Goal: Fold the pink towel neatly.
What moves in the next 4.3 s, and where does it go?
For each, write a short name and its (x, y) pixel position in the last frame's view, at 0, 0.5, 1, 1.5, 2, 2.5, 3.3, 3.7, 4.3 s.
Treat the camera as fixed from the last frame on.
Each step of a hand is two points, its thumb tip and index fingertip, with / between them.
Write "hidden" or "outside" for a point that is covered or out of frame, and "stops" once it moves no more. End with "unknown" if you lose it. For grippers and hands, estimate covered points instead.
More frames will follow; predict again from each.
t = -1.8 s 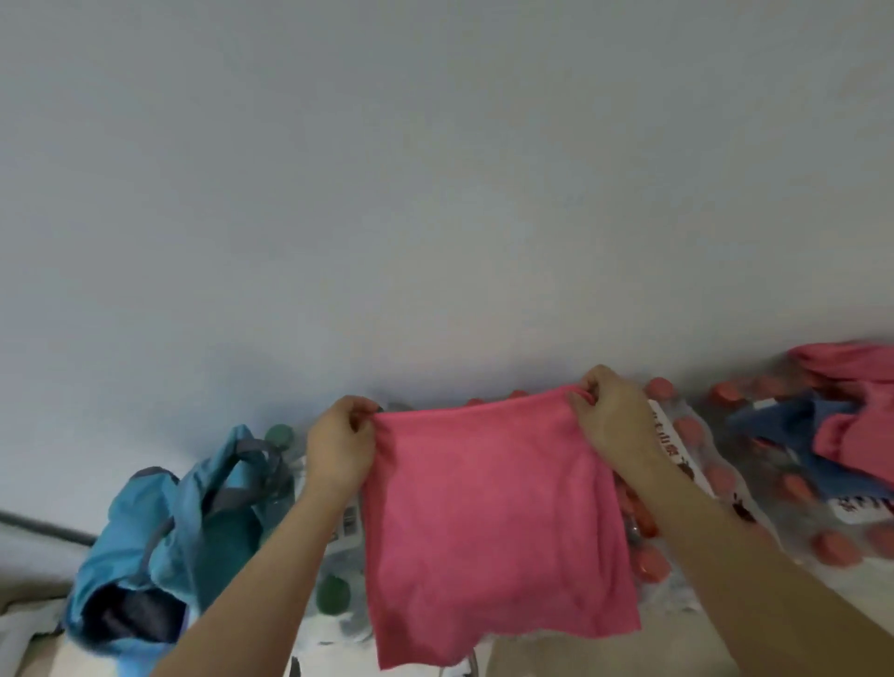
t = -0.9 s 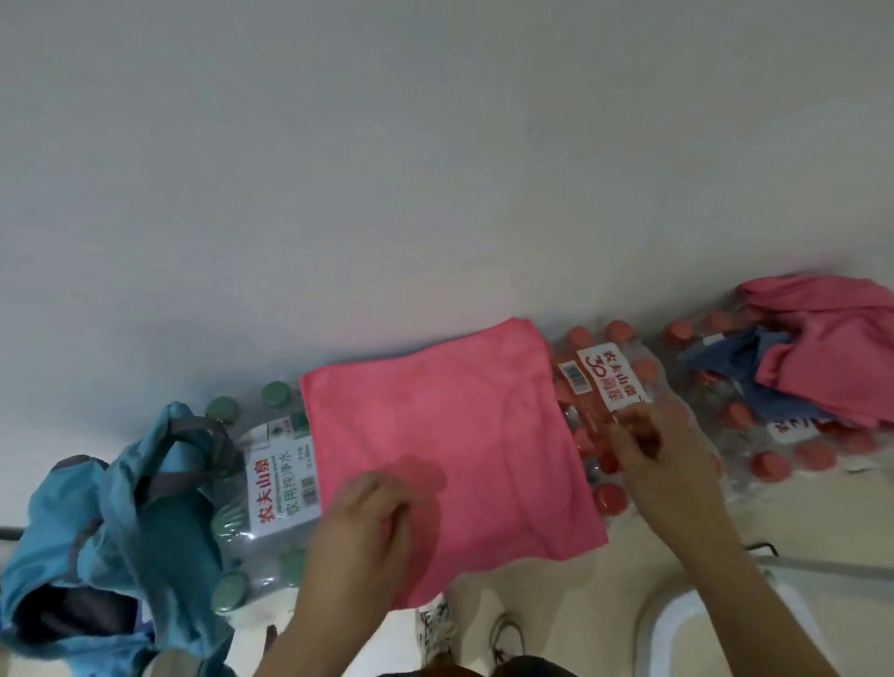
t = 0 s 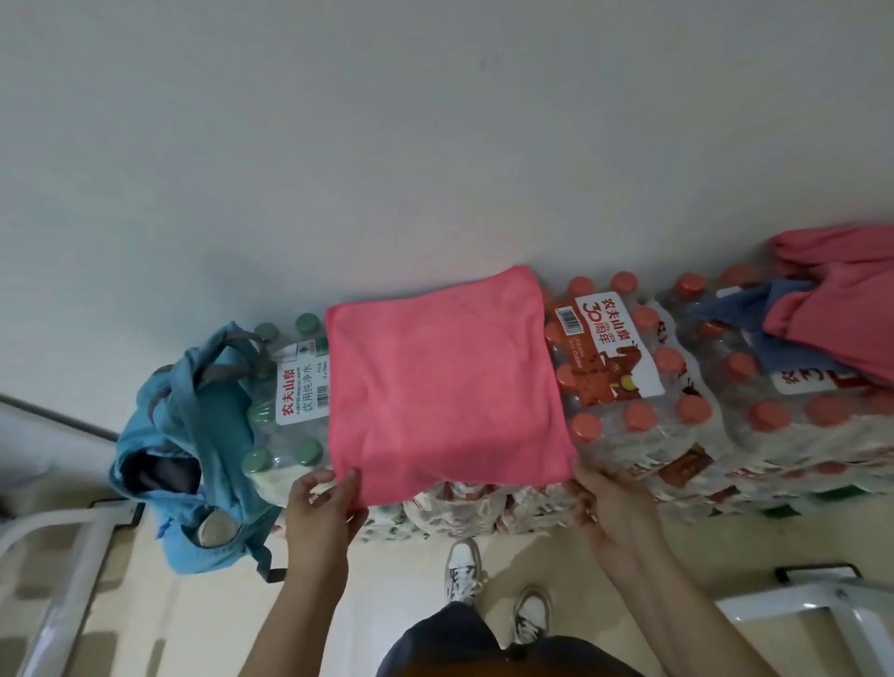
small pink towel: (444, 388) (441, 396) (416, 413) (374, 444) (396, 423) (404, 415) (414, 414) (413, 414) (495, 248)
left hand: (354, 471)/(339, 475) (322, 525)/(337, 459) (302, 516)/(308, 518) (260, 456)/(282, 456) (277, 408)/(287, 414) (286, 374)/(283, 391) (317, 386)/(307, 369) (319, 385)/(307, 391) (376, 321)/(397, 305)
right hand: (566, 461)/(574, 469) (588, 455)/(581, 424) (594, 442)/(572, 437) (561, 407)/(545, 415) (492, 327)/(498, 338) (494, 328)/(502, 334) (472, 335)/(483, 313) (489, 359)/(481, 340) (655, 257)/(631, 244)

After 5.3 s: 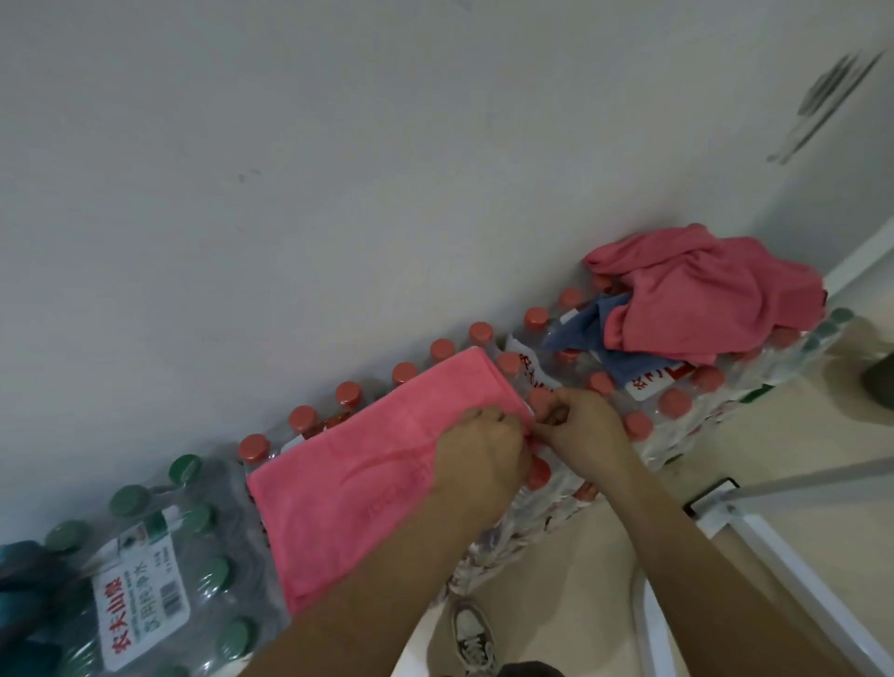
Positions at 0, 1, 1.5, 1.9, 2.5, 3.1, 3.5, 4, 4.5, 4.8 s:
small pink towel: (384, 475) (397, 459) (406, 454) (403, 462) (399, 469) (430, 437) (440, 451) (448, 440) stops
left hand: (527, 436)/(514, 436) (422, 597)/(452, 506) (273, 478)/(266, 468) (285, 498)/(247, 478) (269, 513)/(292, 473) (362, 419)/(379, 404) (459, 394)/(483, 382) (475, 371)/(482, 371) (471, 386)/(474, 363) (464, 393)/(479, 372)
right hand: (529, 427)/(537, 429) (528, 415)/(543, 429) (341, 529)/(353, 479) (279, 595)/(314, 479) (242, 636)/(278, 474) (395, 462)/(389, 442) (491, 446)/(495, 454) (507, 424)/(506, 403) (499, 426)/(501, 399) (475, 426)/(502, 420)

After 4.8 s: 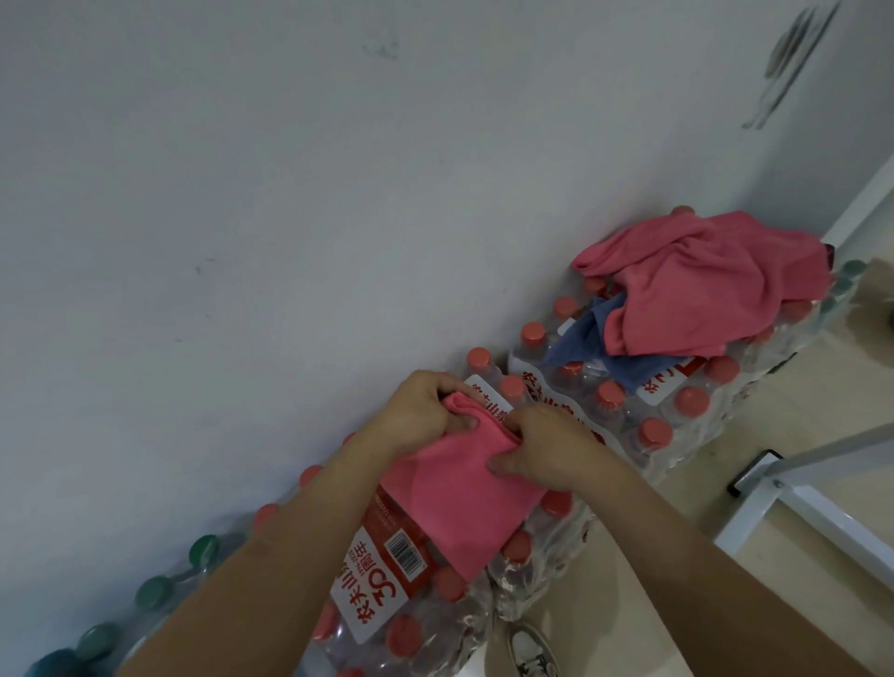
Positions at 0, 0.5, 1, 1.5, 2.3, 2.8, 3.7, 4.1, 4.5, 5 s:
small pink towel: (465, 486) (436, 444) (254, 486) (349, 578) (338, 604) (338, 591) (344, 585) (354, 572) stops
left hand: (471, 429)/(482, 405) (398, 426)/(397, 407) (190, 586)/(203, 569) (358, 616)/(366, 547) outside/(346, 663) outside/(349, 671) (291, 586)/(301, 607) (294, 551)/(287, 562) (295, 575)/(296, 552) (321, 639)/(309, 574)
right hand: (487, 462)/(514, 451) (468, 437)/(478, 405) (356, 493)/(318, 491) (451, 625)/(393, 600) (343, 615)/(325, 557) outside/(356, 622) (365, 553)/(373, 544) (364, 537)/(375, 512) (361, 534)/(374, 505) (393, 601)/(370, 536)

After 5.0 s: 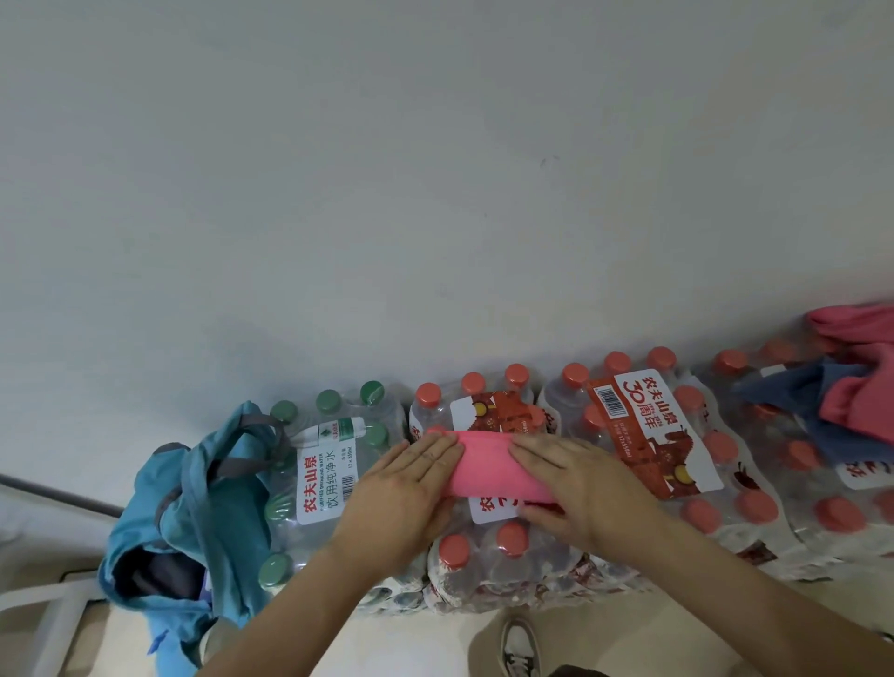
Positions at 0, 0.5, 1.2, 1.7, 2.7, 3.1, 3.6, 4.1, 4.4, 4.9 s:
small pink towel: (489, 466) (484, 427) (130, 666) outside (243, 520) (235, 522) (195, 535) stops
turquoise backpack: (193, 537) (193, 537) (193, 537) (238, 554) (192, 544) (166, 557) (119, 564) stops
left hand: (456, 499)/(457, 449) (463, 473)/(454, 438) (173, 676)/(141, 621) (20, 613)/outside (252, 522)/(248, 456) (245, 558)/(260, 481) (105, 509)/(113, 500) (309, 603)/(343, 599) (628, 614)/(700, 619) outside
right hand: (520, 507)/(514, 449) (503, 413)/(503, 384) (120, 593)/(108, 555) (210, 493)/(180, 457) (281, 450)/(270, 464) (278, 468)/(280, 450) (258, 488)/(254, 466) (493, 626)/(494, 569) outside/(889, 666) outside

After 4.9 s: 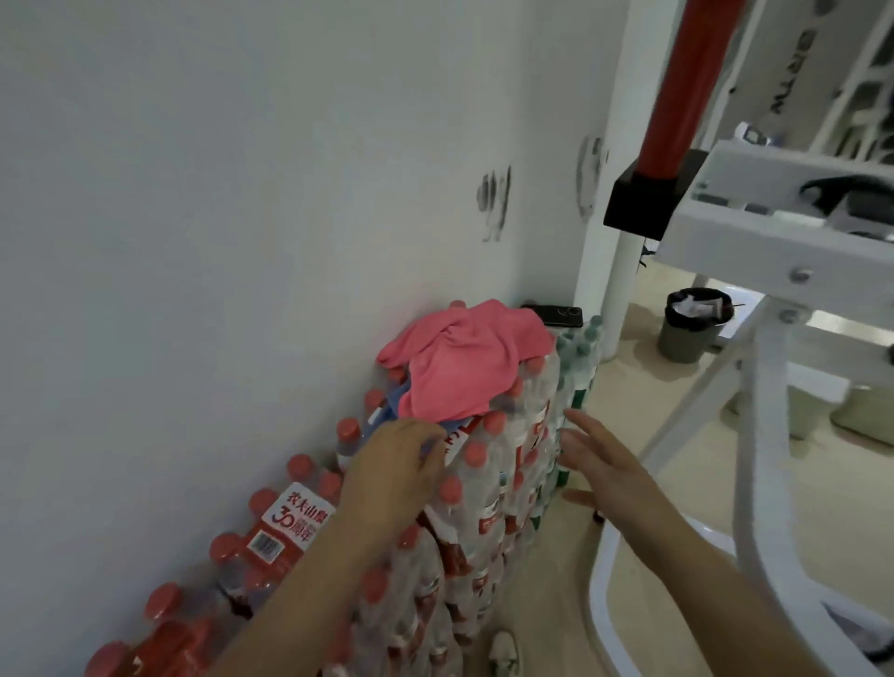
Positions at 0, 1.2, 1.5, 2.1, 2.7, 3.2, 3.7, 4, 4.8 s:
long pink towel: (465, 356) (456, 320) (451, 306) (424, 305) (340, 514) outside (237, 665) outside outside
left hand: (437, 445)/(436, 454) (410, 309)/(429, 297) (412, 257)/(432, 245) (396, 337)/(389, 332) outside outside outside outside outside
right hand: (560, 428)/(560, 402) (517, 247)/(504, 249) (532, 249)/(527, 260) (428, 142)/(425, 160) (377, 197)/(345, 114) (188, 574)/(181, 556) outside outside outside

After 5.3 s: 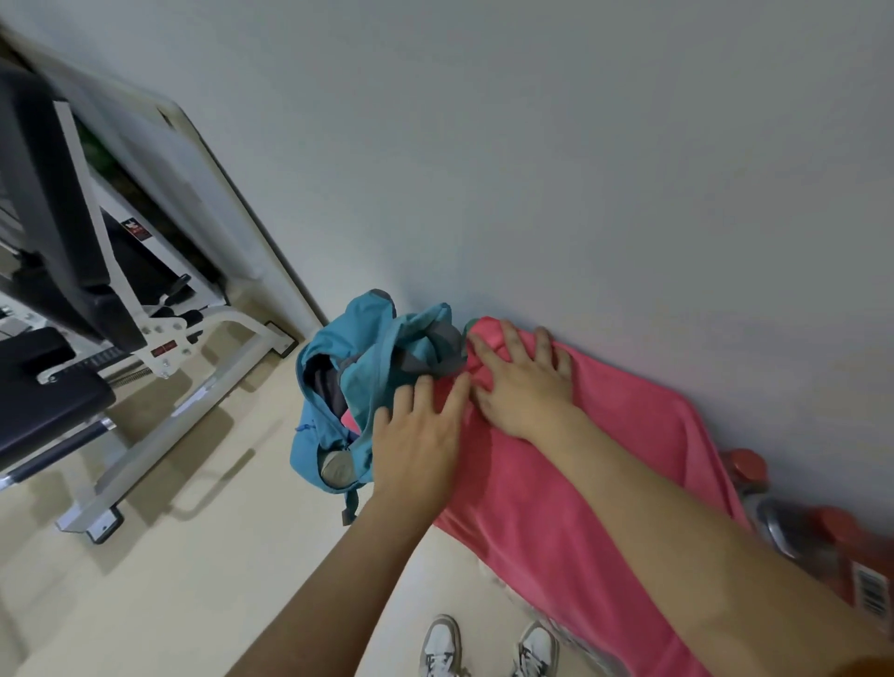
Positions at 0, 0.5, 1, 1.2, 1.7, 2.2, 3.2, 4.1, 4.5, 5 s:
long pink towel: (587, 496) (591, 512) (586, 513) (571, 499) (587, 502) (709, 582) (790, 627) (798, 634) (782, 644) outside
left hand: (450, 426)/(457, 381) (442, 482)/(467, 437) (731, 618)/(782, 599) (750, 627)/(803, 611) outside outside outside outside outside outside
right hand: (467, 379)/(472, 330) (548, 392)/(556, 341) outside/(881, 664) outside outside outside outside outside outside outside

